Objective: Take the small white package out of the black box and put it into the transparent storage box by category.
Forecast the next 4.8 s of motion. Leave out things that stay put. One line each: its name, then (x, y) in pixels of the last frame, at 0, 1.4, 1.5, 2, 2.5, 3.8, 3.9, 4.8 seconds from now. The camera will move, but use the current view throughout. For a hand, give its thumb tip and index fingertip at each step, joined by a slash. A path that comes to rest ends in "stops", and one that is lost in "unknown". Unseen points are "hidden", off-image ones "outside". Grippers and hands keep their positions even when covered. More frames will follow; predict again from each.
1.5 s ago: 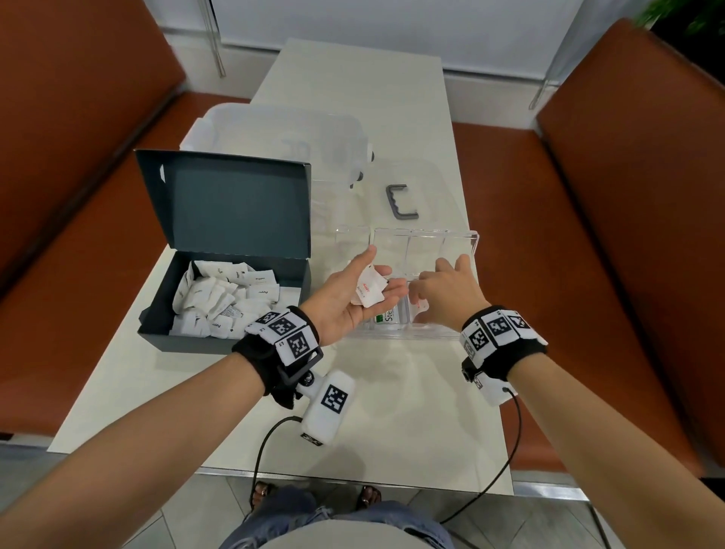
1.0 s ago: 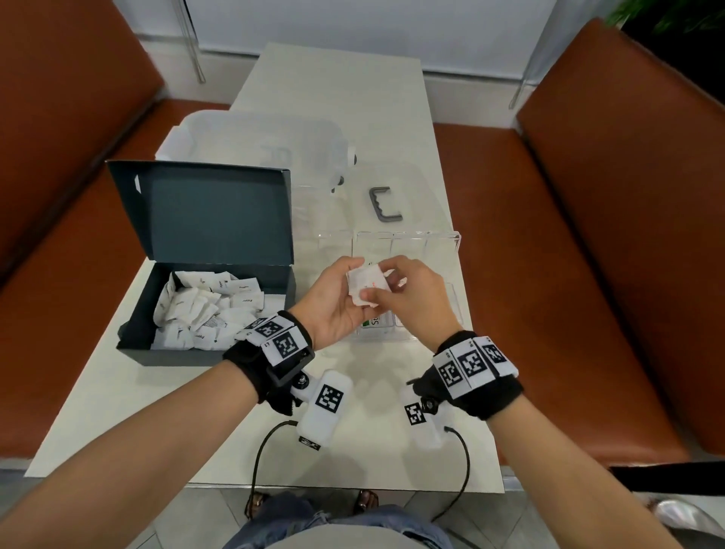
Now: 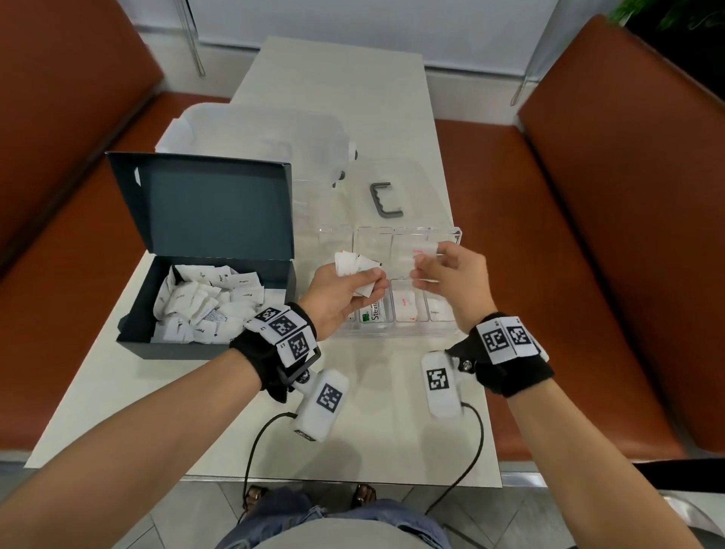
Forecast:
bunch of white packets with red print: (356, 269) (353, 280) (361, 279) (377, 245) (367, 242) (294, 254) (306, 255) (368, 266)
left hand: (379, 272)/(379, 271) (349, 255)/(376, 268) (362, 269)/(381, 268) (404, 262)/(396, 261) (401, 258)/(389, 261) (283, 214)/(326, 246) (293, 219)/(337, 246) (392, 297)/(406, 282)
right hand: (420, 258)/(419, 254) (395, 256)/(398, 261) (391, 261)/(391, 264) (399, 256)/(401, 237) (403, 270)/(402, 265) (346, 243)/(341, 247) (340, 234)/(340, 233) (373, 271)/(368, 252)

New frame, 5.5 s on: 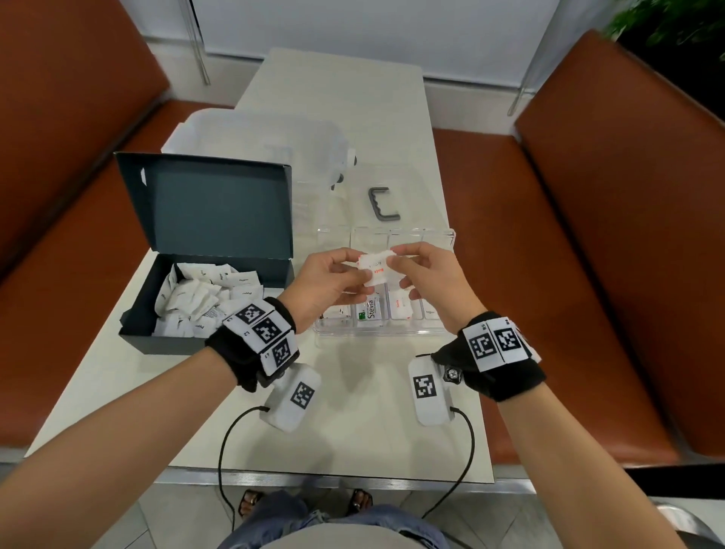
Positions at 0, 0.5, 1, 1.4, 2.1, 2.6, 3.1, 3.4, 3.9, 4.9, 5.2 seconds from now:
bunch of white packets with red print: (378, 267) (379, 278) (394, 268) (399, 293) (399, 303) stops
left hand: (370, 275)/(372, 264) (378, 297)/(380, 264) (391, 276)/(393, 262) (379, 275)/(377, 269) (366, 279)/(366, 274) (384, 304)/(382, 298) (333, 278)/(338, 274) (229, 282)/(233, 276) (199, 331)/(229, 299) (205, 292)/(193, 295) (202, 272)/(195, 274)
right hand: (391, 260)/(390, 255) (393, 276)/(384, 268) (403, 266)/(400, 259) (413, 288)/(409, 283) (397, 314)/(390, 296) (398, 305)/(393, 288) (359, 256)/(351, 255) (247, 291)/(239, 291) (230, 335)/(237, 301) (236, 325)/(242, 315) (236, 332)/(241, 324)

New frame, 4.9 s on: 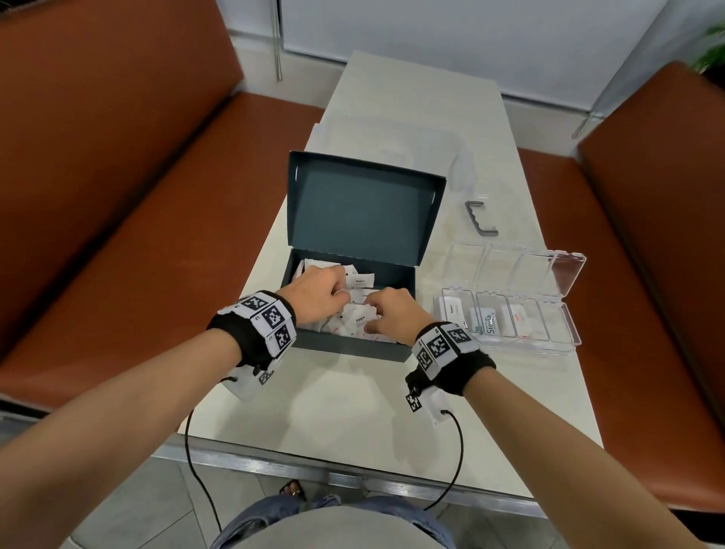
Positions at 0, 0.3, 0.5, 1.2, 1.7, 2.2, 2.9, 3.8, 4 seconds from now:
handful of mixed white packets: hidden hidden (328, 274) (372, 267) (383, 285) (387, 278) (405, 275) (488, 291) (491, 284)
left hand: (342, 291)/(337, 294) (344, 272)/(336, 273) (341, 279)/(337, 271) (348, 238)/(380, 262) (393, 268)/(404, 279) (386, 259)/(401, 266) (402, 261)/(416, 246) (518, 287)/(508, 285) (519, 281)/(509, 275)
right hand: (364, 326)/(366, 316) (365, 333)/(365, 325) (372, 318)/(389, 316) (386, 263)/(383, 260) (392, 274)/(404, 272) (420, 267)/(419, 258) (407, 288)/(416, 294) (538, 276)/(536, 263) (556, 285)/(546, 271)

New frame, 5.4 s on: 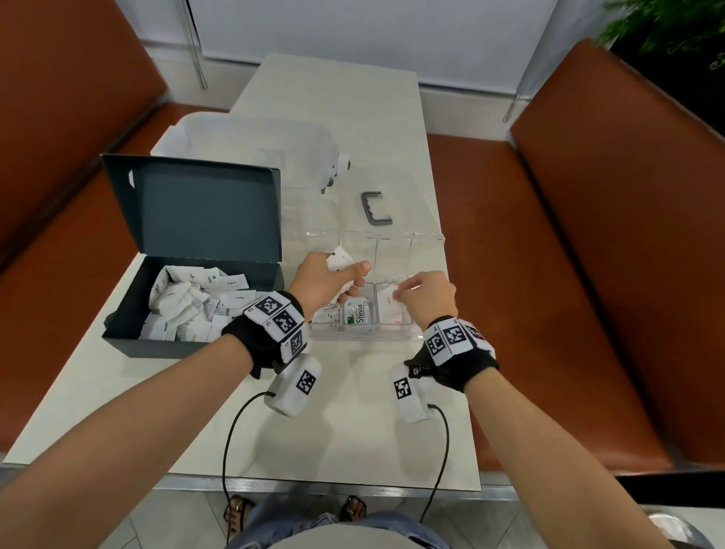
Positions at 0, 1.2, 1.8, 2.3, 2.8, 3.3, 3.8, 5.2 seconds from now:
handful of mixed white packets: (341, 264) (343, 296) (333, 291) (326, 281) (314, 286) (302, 293) (296, 297) (270, 299)
white pepper packet: hidden (366, 257) (355, 250) (366, 244) (340, 262) (328, 256) (330, 268) (319, 305)
left hand: (368, 264)/(360, 274) (353, 270)/(371, 270) (346, 259)/(361, 260) (331, 269)/(341, 262) (334, 258)/(338, 268) (329, 265)/(324, 278) (328, 278)/(328, 273) (294, 275)/(293, 280)
right hand: (398, 292)/(399, 290) (377, 265)/(380, 261) (367, 258)/(365, 256) (378, 246)/(378, 244) (353, 262)/(348, 254) (343, 254)/(347, 250) (346, 259)/(345, 252) (320, 295)/(325, 286)

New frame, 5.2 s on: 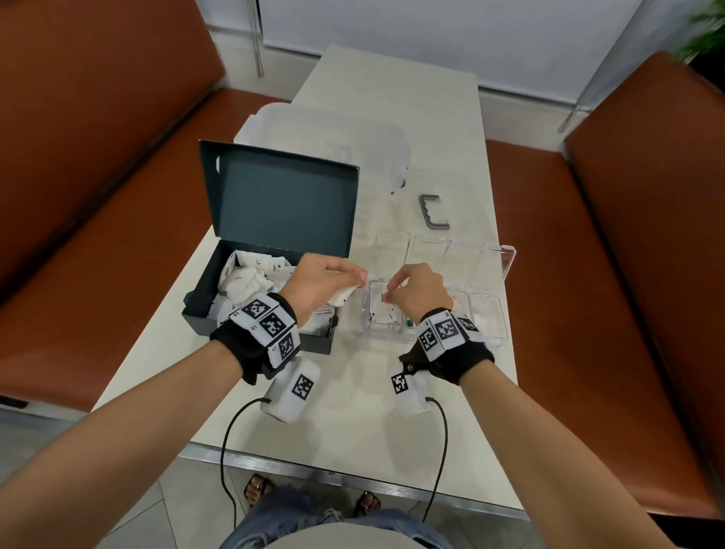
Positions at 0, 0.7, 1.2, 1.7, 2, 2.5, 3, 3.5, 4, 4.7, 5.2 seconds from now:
handful of mixed white packets: (342, 295) (352, 281) (431, 284) (433, 309) (430, 312) (433, 303) (436, 288) hidden hidden hidden hidden
plain white packet: hidden (360, 276) (463, 283) (487, 313) (476, 314) hidden hidden hidden hidden hidden hidden
white pepper packet: hidden hidden hidden hidden hidden (435, 290) (447, 265) (395, 261) (382, 305) stops
white and green Stevia packet: hidden hidden hidden hidden hidden (432, 313) (433, 298) (386, 287) (342, 277) (423, 261) (449, 271)
left hand: (367, 274)/(365, 279) (354, 275)/(368, 247) (455, 283)/(458, 272) (451, 286)/(458, 285) (448, 287)/(454, 286) (443, 285)/(455, 271) (444, 253)/(446, 235) (392, 262)/(390, 259) (350, 261)/(352, 264) (425, 237)/(436, 254) (448, 234)/(462, 258)
right hand: (384, 295)/(390, 287) (393, 254)/(389, 269) (470, 289)/(469, 271) (504, 312)/(493, 307) (492, 314)/(481, 314) (485, 311)/(481, 313) (436, 275)/(442, 269) (403, 262)/(407, 262) (385, 296)/(389, 292) (443, 251)/(426, 260) (458, 285)/(456, 277)

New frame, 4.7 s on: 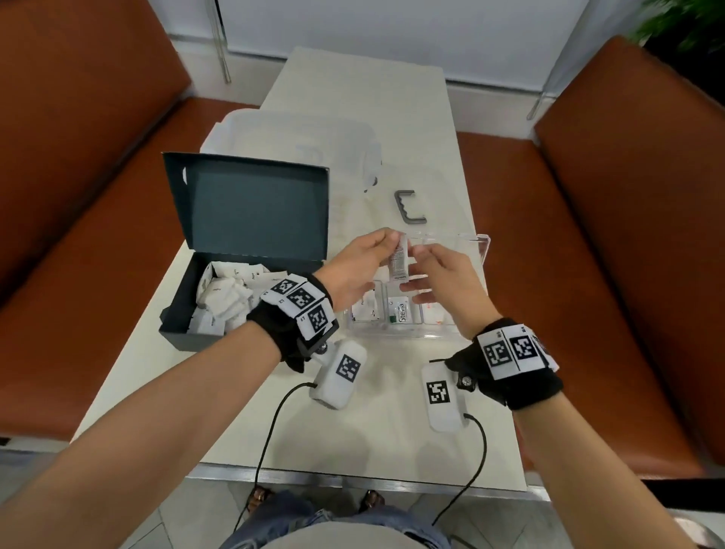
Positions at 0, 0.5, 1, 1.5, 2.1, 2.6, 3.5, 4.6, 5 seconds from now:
white and green Stevia packet: (399, 257) (425, 265) (426, 268) (400, 309) stops
left hand: (398, 233)/(411, 248) (421, 227)/(437, 251) (409, 270)/(407, 271) (372, 273)/(378, 274) (372, 280)/(379, 280) (338, 269)/(346, 270) (238, 329)/(259, 314) (224, 235)/(260, 260) (261, 250)/(277, 250)
right hand: (417, 245)/(402, 256) (435, 277)/(433, 270) (441, 270)/(442, 265) (410, 298)/(401, 292) (412, 307)/(400, 298) (393, 273)/(381, 277) (272, 333)/(278, 318) (253, 268)/(256, 261) (253, 268)/(264, 266)

